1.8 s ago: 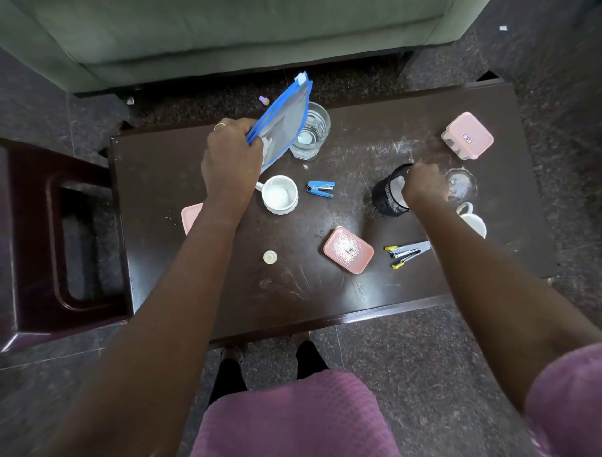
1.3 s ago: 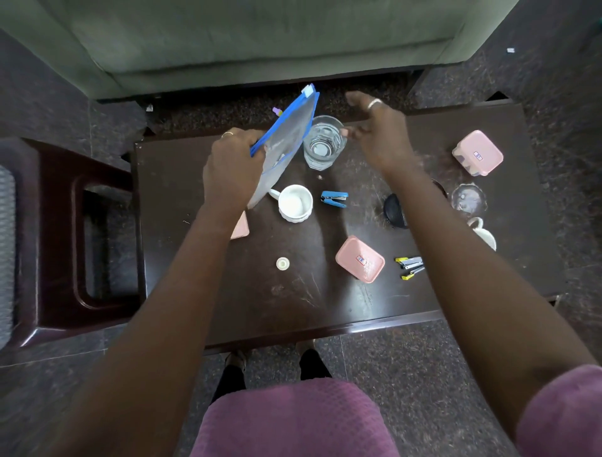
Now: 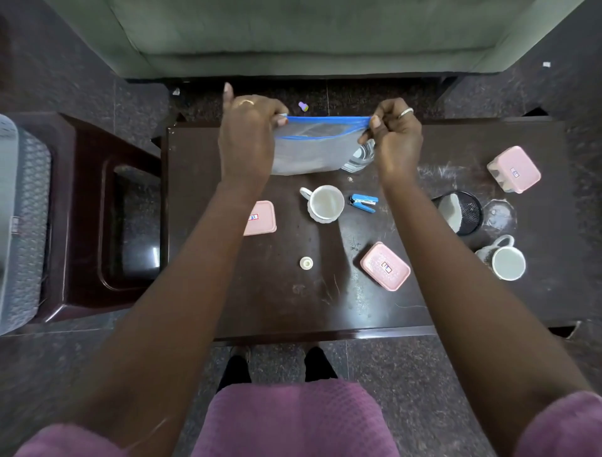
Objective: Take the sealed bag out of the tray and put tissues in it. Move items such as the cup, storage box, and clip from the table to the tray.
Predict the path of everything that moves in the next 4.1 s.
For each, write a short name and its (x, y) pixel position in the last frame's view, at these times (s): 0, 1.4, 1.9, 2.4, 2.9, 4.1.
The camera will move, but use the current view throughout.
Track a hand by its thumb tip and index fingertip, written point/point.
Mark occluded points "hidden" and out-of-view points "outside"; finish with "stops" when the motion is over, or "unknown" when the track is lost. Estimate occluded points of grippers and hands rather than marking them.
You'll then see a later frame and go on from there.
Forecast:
clear zip bag with blue seal: (318, 146) (271, 171) (263, 169) (225, 193) (216, 162) (230, 174)
left hand: (272, 114)/(279, 112) (228, 156)/(232, 147) (210, 185)/(210, 169) (143, 162)/(181, 182) (182, 171)/(170, 142) (362, 168)/(341, 120)
right hand: (376, 127)/(376, 122) (305, 155)/(301, 130) (303, 168)/(288, 157) (257, 174)/(245, 166) (252, 159)/(261, 134) (410, 210)/(454, 175)

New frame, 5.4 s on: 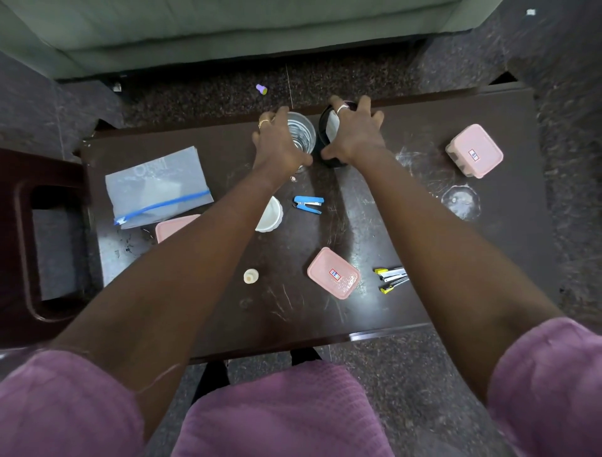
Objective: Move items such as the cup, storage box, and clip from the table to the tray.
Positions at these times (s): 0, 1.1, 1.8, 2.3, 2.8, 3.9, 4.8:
black mesh holder with tissues: (333, 132) (342, 143) stops
white mug: (270, 214) (270, 214) (268, 205) (49, 187) outside outside outside
white mug: (463, 258) (463, 258) (432, 236) (127, 218) outside outside outside
left hand: (310, 159)/(284, 106) (295, 212)/(256, 174) (280, 221)/(259, 184) (60, 209)/outside outside outside outside
right hand: (324, 155)/(333, 98) (389, 213)/(412, 201) (425, 247)/(439, 231) (131, 236)/(124, 188) outside outside outside

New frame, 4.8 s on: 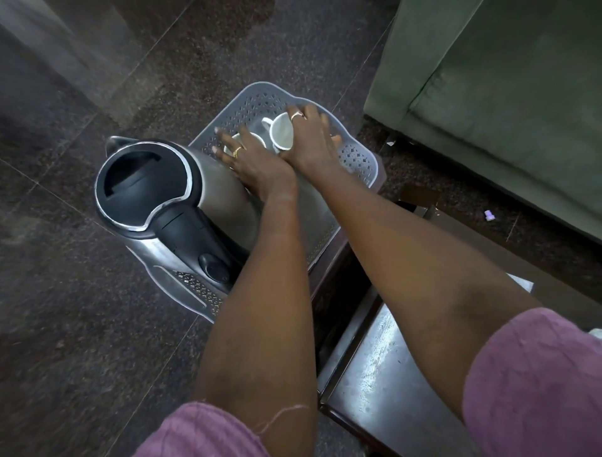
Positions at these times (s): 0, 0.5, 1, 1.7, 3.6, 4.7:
pink lidded box: (479, 349) (479, 349) (479, 349) (492, 355) (285, 170) hidden
pink lidded box: outside outside outside outside (325, 167) hidden
left hand: (261, 156)/(236, 124) (265, 148)/(249, 121) (425, 245)/(427, 218) (470, 357)/(492, 323) (288, 185)/(254, 173) (593, 413)/outside
right hand: (276, 149)/(287, 112) (300, 138)/(301, 108) (456, 256)/(457, 236) outside (337, 175)/(339, 154) (583, 427)/(578, 417)

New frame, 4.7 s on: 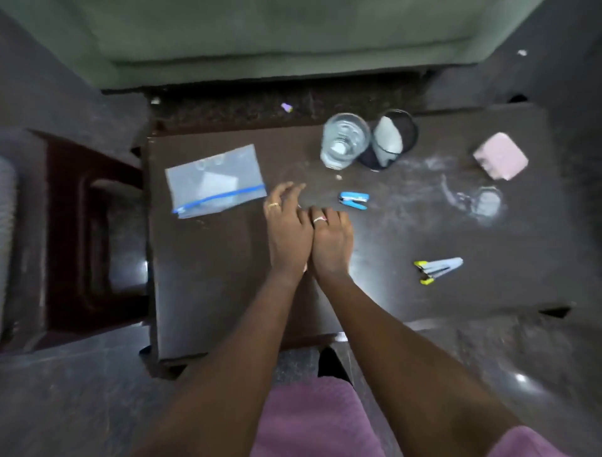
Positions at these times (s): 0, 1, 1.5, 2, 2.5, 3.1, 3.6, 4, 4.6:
pink lidded box: (500, 156) (482, 161) (420, 207) (207, 195) outside outside outside stops
small blue stapler: (354, 200) (354, 200) (354, 200) (354, 200) (354, 200) (354, 200) (354, 200) (354, 200) (335, 207)
white and yellow stapler: (438, 269) (438, 269) (438, 269) (438, 269) (438, 269) (438, 269) (438, 269) (438, 269) (401, 237)
left hand: (294, 213)/(302, 185) (488, 159)/(485, 142) (410, 190)/(406, 190) (157, 202)/(159, 197) outside outside (241, 234)/(238, 209) (343, 215)/(337, 189) (325, 211)/(332, 196)
right hand: (313, 226)/(314, 221) (513, 168)/(527, 158) (443, 206)/(448, 204) (213, 195)/(217, 186) outside outside (276, 236)/(279, 230) (414, 247)/(442, 242) (390, 244)/(396, 245)

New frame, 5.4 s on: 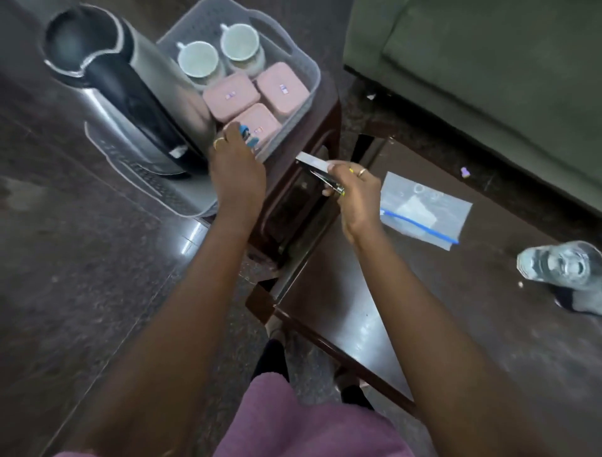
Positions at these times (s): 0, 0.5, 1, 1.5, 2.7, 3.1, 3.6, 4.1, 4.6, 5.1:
small blue stapler: (247, 137) (241, 155) (236, 171) stops
white and yellow stapler: (320, 172) (254, 132) (238, 154) (225, 173) (213, 184) stops
small cream-capped bottle: (442, 332) (442, 332) (442, 332) (442, 332) (442, 332) (439, 322) (437, 309) (287, 183) (223, 145) (229, 151)
left hand: (240, 154)/(233, 124) (228, 163)/(220, 137) (189, 197)/(186, 175) (210, 196)/(202, 189) (381, 278)/(379, 253) (448, 334)/(449, 317) (428, 305)/(434, 292) (273, 195)/(276, 177) (227, 157)/(221, 140) (330, 201)/(336, 177)
right hand: (327, 171)/(324, 168) (259, 109)/(265, 114) (240, 130)/(243, 138) (220, 144)/(226, 147) (416, 304)/(419, 292) (448, 336)/(444, 326) (440, 313)/(434, 306) (287, 189)/(289, 181) (228, 140)/(229, 134) (359, 192)/(355, 186)

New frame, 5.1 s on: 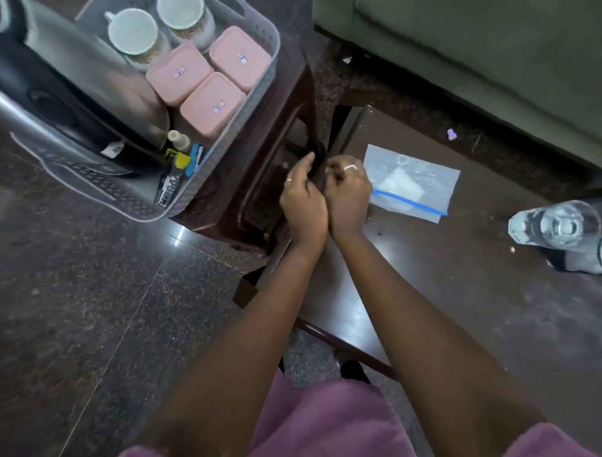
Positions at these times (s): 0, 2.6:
clear zip bag with blue seal: (411, 183) (210, 66)
left hand: (303, 185)/(306, 156) (192, 112)/(180, 120)
right hand: (333, 171)/(329, 164) (239, 61)/(269, 39)

